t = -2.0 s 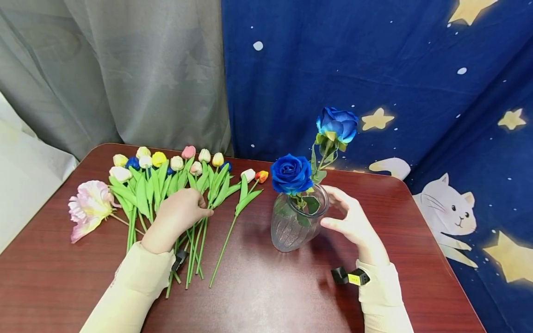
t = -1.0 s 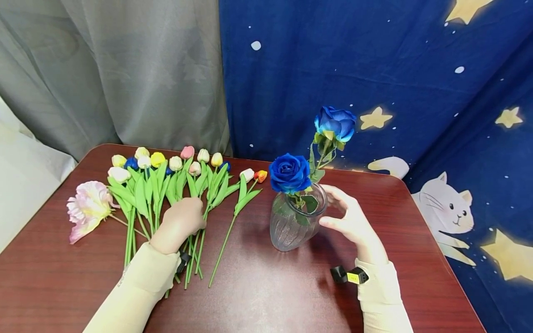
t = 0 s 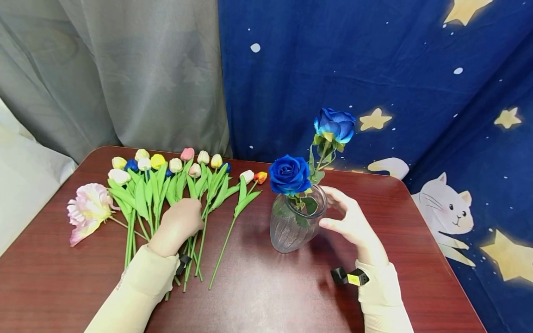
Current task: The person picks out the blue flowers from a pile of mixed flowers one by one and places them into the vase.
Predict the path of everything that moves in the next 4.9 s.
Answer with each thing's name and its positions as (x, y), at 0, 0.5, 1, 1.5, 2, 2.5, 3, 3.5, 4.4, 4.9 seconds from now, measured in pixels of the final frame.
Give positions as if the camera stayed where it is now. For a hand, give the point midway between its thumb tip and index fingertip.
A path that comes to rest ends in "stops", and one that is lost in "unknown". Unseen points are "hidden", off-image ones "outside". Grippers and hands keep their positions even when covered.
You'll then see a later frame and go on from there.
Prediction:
blue tulip: (212, 194) (211, 192) (211, 189) (215, 183) (219, 176) (228, 171) (236, 168) (249, 171) (278, 182) (288, 190)
left hand: (191, 222) (190, 220) (188, 217) (192, 212) (198, 210) (213, 208) (222, 208) (232, 212) (252, 228) (260, 233)
right hand: (312, 204) (312, 205) (312, 205) (312, 204) (312, 205) (313, 205) (313, 205) (313, 204) (332, 199) (334, 209)

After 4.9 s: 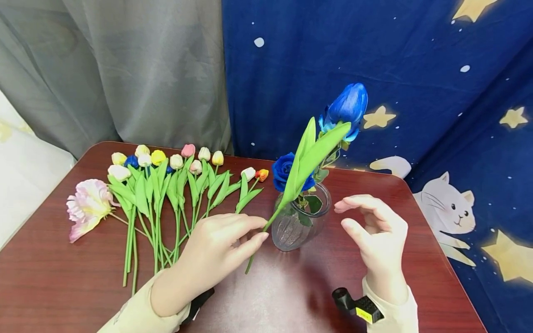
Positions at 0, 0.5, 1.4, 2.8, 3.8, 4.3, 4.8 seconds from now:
blue tulip: (292, 190) (306, 200) (327, 211) (372, 200) (450, 175) (475, 161) (468, 144)
left hand: (264, 232) (270, 242) (281, 251) (271, 217) (282, 211) (281, 211) unknown
right hand: (339, 209) (305, 224) (294, 241) (332, 229) (399, 198) (423, 176) (415, 160)

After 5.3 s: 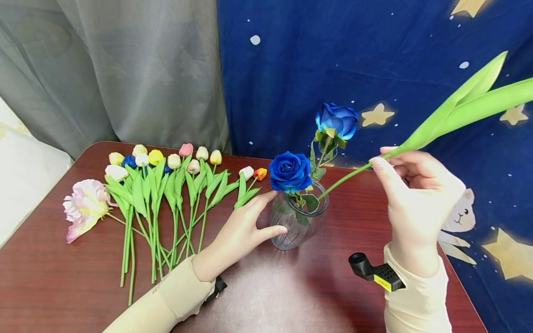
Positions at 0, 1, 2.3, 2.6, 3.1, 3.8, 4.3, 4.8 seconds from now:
blue tulip: (419, 139) (359, 162) (342, 171) stops
right hand: (378, 157) (333, 183) (320, 190) (320, 190) (323, 194) (327, 200) (315, 209) (315, 208)

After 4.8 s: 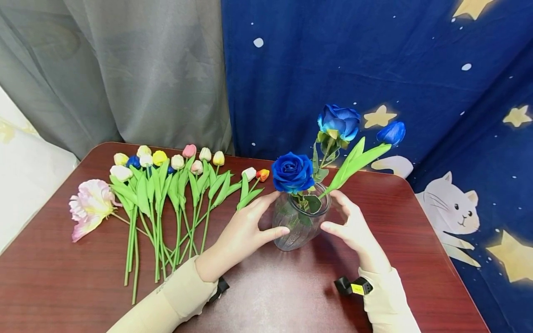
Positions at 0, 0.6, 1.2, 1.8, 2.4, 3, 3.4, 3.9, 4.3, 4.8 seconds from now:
left hand: (280, 212) (266, 216) (241, 215) (201, 208) (176, 215) (173, 233) (170, 238) stops

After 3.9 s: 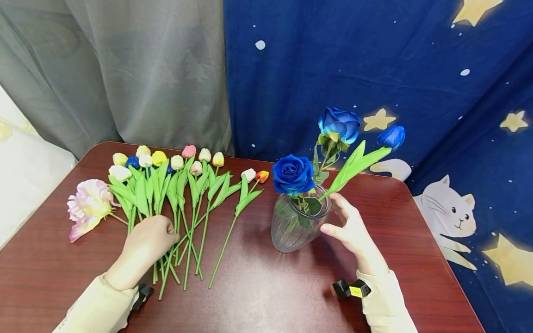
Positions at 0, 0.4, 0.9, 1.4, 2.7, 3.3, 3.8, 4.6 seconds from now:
blue tulip: (164, 192) (165, 193) (164, 193) (164, 191) (174, 183) (179, 181) (183, 176) (201, 174)
left hand: (166, 240) (167, 237) (168, 237) (166, 236) (167, 228) (172, 225) (176, 222) (189, 218)

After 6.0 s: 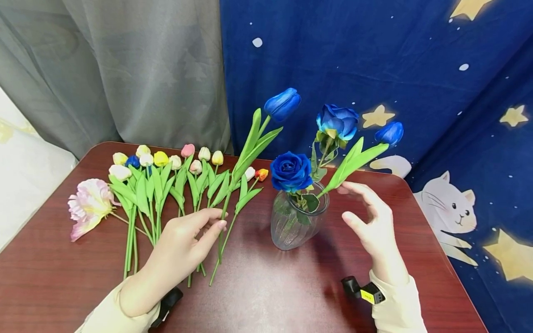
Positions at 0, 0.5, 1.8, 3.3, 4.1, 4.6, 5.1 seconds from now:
blue tulip: (239, 172) (248, 175) (302, 198) (328, 194) (378, 186) (422, 182) (449, 178)
left hand: (219, 222) (229, 229) (263, 252) (274, 253) (261, 211) (272, 212) unknown
right hand: (338, 197) (343, 209) (275, 232) (290, 229) (333, 211) (367, 202) (397, 194)

